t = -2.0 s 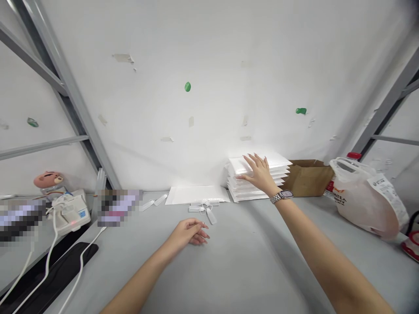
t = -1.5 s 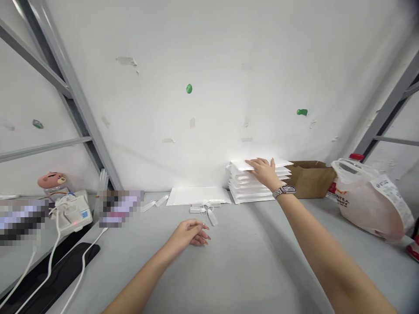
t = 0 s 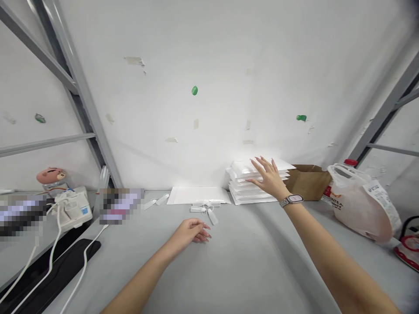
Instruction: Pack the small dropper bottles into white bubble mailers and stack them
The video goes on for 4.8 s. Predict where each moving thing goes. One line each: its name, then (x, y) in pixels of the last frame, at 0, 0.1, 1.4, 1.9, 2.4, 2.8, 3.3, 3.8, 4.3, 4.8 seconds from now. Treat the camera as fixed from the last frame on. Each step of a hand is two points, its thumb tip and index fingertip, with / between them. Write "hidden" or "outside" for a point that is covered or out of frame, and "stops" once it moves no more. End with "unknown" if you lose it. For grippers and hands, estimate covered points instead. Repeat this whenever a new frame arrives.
white bubble mailer: (198, 194) (198, 194) (193, 194) (200, 233) (219, 279) (217, 275) (207, 269) (213, 274) (214, 277) (217, 281)
small dropper bottle: (149, 204) (149, 204) hidden hidden hidden hidden hidden (172, 212) (208, 222) (207, 231)
small dropper bottle: (162, 200) (162, 200) (162, 200) (163, 202) (163, 205) (179, 213) (186, 213) stops
left hand: (207, 223)/(209, 229) (207, 220)/(208, 226) (159, 205)/(155, 198) (165, 204)/(163, 198) (160, 209)/(159, 205) (174, 217)/(176, 211) (175, 217)/(179, 208) (165, 214)/(170, 206) (209, 225)/(209, 224) (201, 229)/(213, 228)
right hand: (250, 178)/(251, 160) (249, 180)/(248, 165) (223, 188)/(217, 186) (238, 200)/(235, 200) (234, 228)/(239, 221) (237, 232)/(246, 231) (228, 227)/(233, 224) (225, 230)/(230, 232) (221, 236)/(226, 238) (222, 231)/(227, 241)

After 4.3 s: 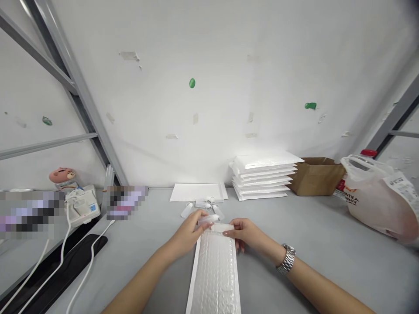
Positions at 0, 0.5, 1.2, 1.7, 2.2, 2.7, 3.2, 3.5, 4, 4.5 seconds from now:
white bubble mailer: (215, 275) (218, 278) (201, 282) (229, 280) (227, 279) (225, 280) (221, 277) (223, 280) (226, 274) (224, 281)
small dropper bottle: (208, 219) (208, 227) (208, 230) (210, 223) (210, 226) (213, 225) (206, 218) (211, 227) (208, 224) (210, 231)
left hand: (210, 222)/(211, 221) (203, 225)/(215, 224) (204, 228)/(216, 226) (210, 227)/(215, 218) (209, 228)/(214, 220) (214, 227)/(215, 216) (207, 219)/(209, 212) (211, 226)/(215, 216) (206, 217)/(207, 210) (209, 222)/(211, 215)
right hand: (223, 233)/(228, 235) (224, 228)/(229, 238) (223, 226)/(224, 236) (224, 224)/(227, 234) (223, 223)/(226, 233) (222, 225)/(227, 235) (224, 222)/(230, 233) (223, 226)/(229, 237) (221, 232)/(219, 227) (221, 252)/(224, 240)

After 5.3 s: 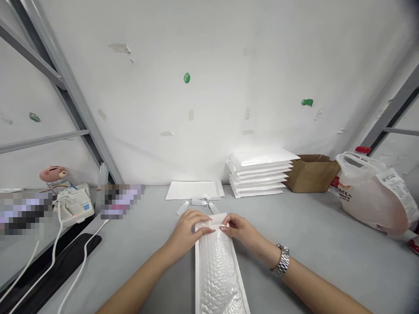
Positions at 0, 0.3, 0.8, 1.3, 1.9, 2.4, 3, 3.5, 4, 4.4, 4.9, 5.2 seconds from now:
small dropper bottle: (183, 208) (183, 208) (184, 209) (199, 209) (204, 222) (205, 228) hidden hidden hidden hidden hidden hidden
small dropper bottle: (198, 202) (198, 202) (198, 202) (198, 202) (198, 202) (198, 202) (198, 202) (198, 208) (193, 210) (191, 204) (201, 225) (202, 222)
left hand: (213, 229)/(213, 222) (204, 216)/(206, 222) (185, 210)/(182, 211) (195, 208)/(197, 202) (200, 220)/(205, 215) (205, 227)/(209, 222) (201, 213)/(205, 219) (197, 211)/(195, 209) (191, 211)/(189, 212) (188, 201)/(185, 201) (199, 214)/(200, 214) (198, 212)/(200, 211)
right hand: (220, 227)/(226, 228) (220, 227)/(225, 229) (220, 228)/(225, 229) (220, 226)/(226, 228) (217, 234)/(223, 233) (217, 236)/(222, 235) (217, 231)/(223, 233) (215, 233)/(222, 234) (222, 224)/(228, 227) (221, 225)/(228, 227) (215, 240)/(221, 239) (216, 237)/(222, 235)

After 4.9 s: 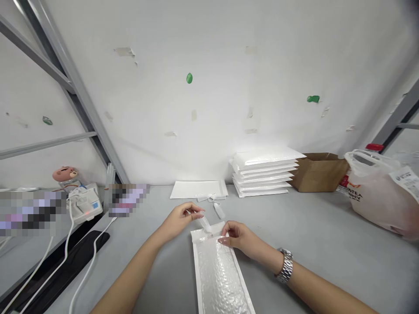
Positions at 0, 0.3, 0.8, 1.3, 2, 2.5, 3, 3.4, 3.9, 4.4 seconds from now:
white bubble mailer: (219, 275) (219, 273) (219, 272) (221, 272) (220, 265) (236, 267) (238, 266) (238, 266) (221, 259) (216, 260)
left hand: (202, 213)/(203, 213) (202, 211)/(203, 210) (202, 211)/(204, 210) (209, 220)/(212, 220) (216, 231)/(216, 217) (220, 241)/(216, 231) (221, 242)/(215, 235) (221, 245)/(212, 240) (220, 227)/(223, 221) (219, 229)/(222, 226)
right hand: (219, 239)/(224, 238) (220, 236)/(225, 235) (219, 236)/(225, 235) (219, 235)/(226, 234) (224, 223)/(230, 226) (225, 223)/(229, 226) (226, 222)/(230, 226) (226, 223)/(229, 226) (230, 216)/(232, 219) (222, 223)/(218, 219)

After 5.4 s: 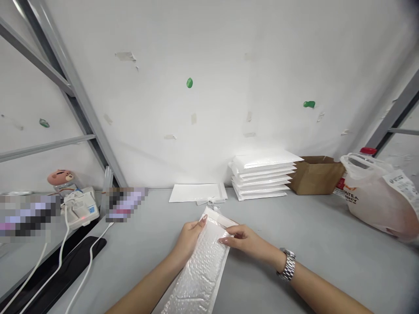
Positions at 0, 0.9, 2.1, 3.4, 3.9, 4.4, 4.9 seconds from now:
white bubble mailer: (200, 266) (207, 264) (220, 269) (204, 263) (201, 263) stops
left hand: (209, 216)/(206, 233) (217, 228)/(218, 231) (224, 244)/(226, 242) (221, 245)/(225, 233) (220, 241)/(223, 234) (211, 218)/(215, 237) (211, 218)/(216, 237)
right hand: (223, 239)/(223, 250) (226, 224)/(226, 233) (223, 234)/(223, 238) (228, 219)/(225, 228) (228, 224)/(221, 221) (227, 224)/(231, 239) (227, 229)/(225, 242)

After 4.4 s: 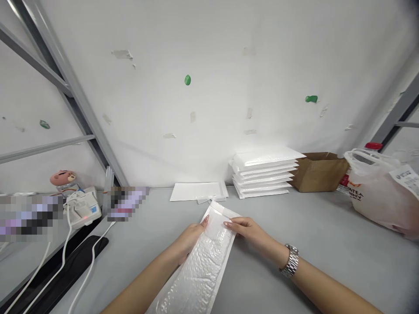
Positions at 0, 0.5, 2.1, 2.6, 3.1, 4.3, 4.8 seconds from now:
white bubble mailer: (200, 263) (200, 264) (204, 266) (239, 223) (306, 212) (276, 207) (276, 207)
small dropper bottle: (219, 211) (219, 211) (219, 211) (219, 211) (219, 211) (229, 216) (232, 217)
left hand: (211, 217)/(216, 236) (211, 217)/(217, 236) (221, 238)/(223, 237) (197, 206)/(201, 211) (195, 213)/(195, 209) (192, 200)/(195, 191) (193, 200)/(192, 193)
right hand: (227, 223)/(231, 238) (228, 228)/(226, 240) (228, 221)/(219, 213) (266, 195)/(263, 187) (299, 224)/(289, 210) (234, 217)/(227, 208) (235, 220)/(231, 217)

